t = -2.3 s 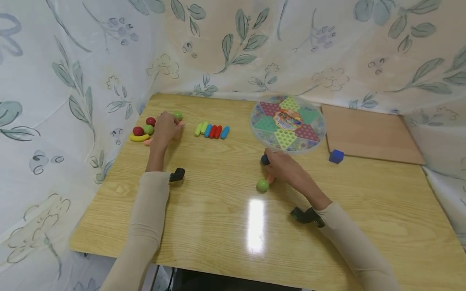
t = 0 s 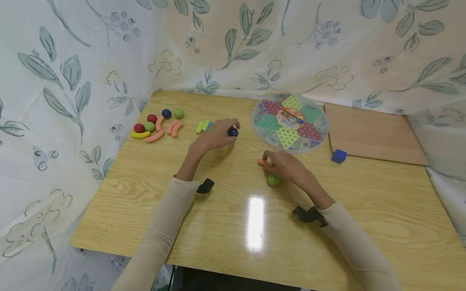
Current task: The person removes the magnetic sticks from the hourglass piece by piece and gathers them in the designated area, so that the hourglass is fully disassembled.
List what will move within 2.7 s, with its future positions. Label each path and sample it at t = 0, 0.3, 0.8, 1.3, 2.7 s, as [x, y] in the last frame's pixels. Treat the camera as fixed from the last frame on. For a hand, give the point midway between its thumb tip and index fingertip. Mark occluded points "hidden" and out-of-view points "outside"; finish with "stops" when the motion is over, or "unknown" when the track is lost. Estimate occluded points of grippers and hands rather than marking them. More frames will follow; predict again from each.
dark blue magnetic ball: [233, 132] [206, 114] [191, 106] hidden [138, 113]
pink curved magnetic stick: [264, 164] [264, 164] [265, 164] [264, 165] [256, 153]
green magnetic ball: [274, 179] [273, 179] [274, 180] [274, 181] [252, 170]
left hand: [239, 134] [209, 114] [192, 105] [191, 97] [258, 160]
right hand: [263, 164] [263, 164] [263, 164] [263, 165] [253, 156]

